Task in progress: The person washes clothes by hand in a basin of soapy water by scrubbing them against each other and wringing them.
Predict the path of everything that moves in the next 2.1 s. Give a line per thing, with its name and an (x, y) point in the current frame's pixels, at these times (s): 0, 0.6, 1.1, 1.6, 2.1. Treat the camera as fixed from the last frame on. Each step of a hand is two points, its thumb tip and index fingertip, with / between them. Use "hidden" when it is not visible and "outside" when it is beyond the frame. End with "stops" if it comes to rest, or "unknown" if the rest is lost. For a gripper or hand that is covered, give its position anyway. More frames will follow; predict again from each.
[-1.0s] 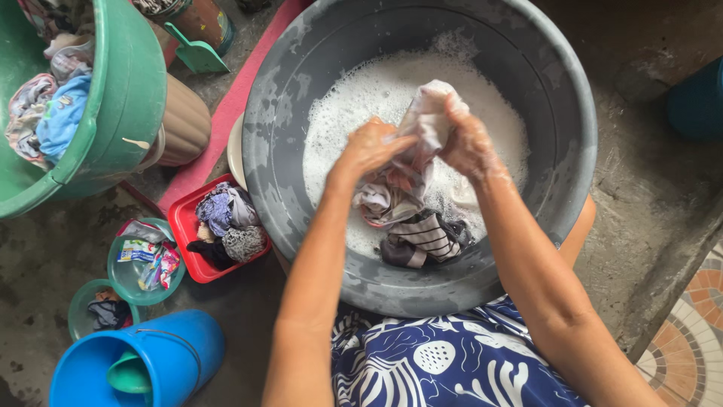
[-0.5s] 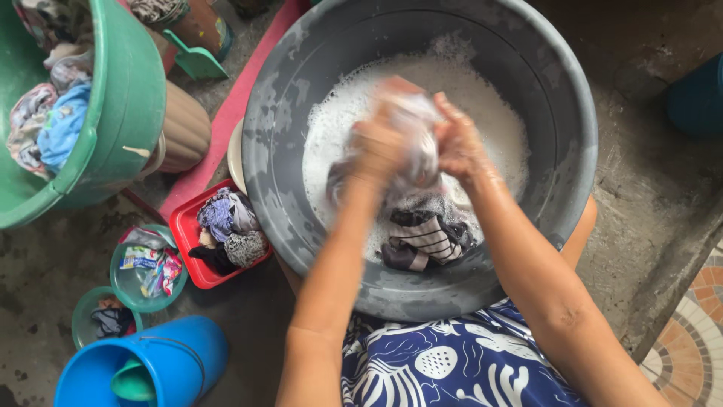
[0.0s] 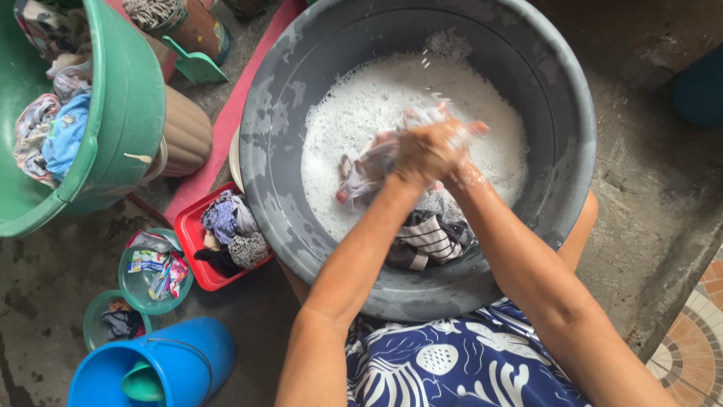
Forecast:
white and pink garment: (390, 156) (366, 144) (381, 166) (394, 157) (395, 169)
left hand: (467, 129)/(457, 118) (336, 98)/(347, 102) (453, 113)/(435, 116) (417, 44)/(393, 73) (366, 182)/(370, 161)
right hand: (419, 112)/(408, 119) (409, 155)/(404, 144) (418, 108)/(405, 121) (399, 142)/(396, 158) (407, 139)/(394, 144)

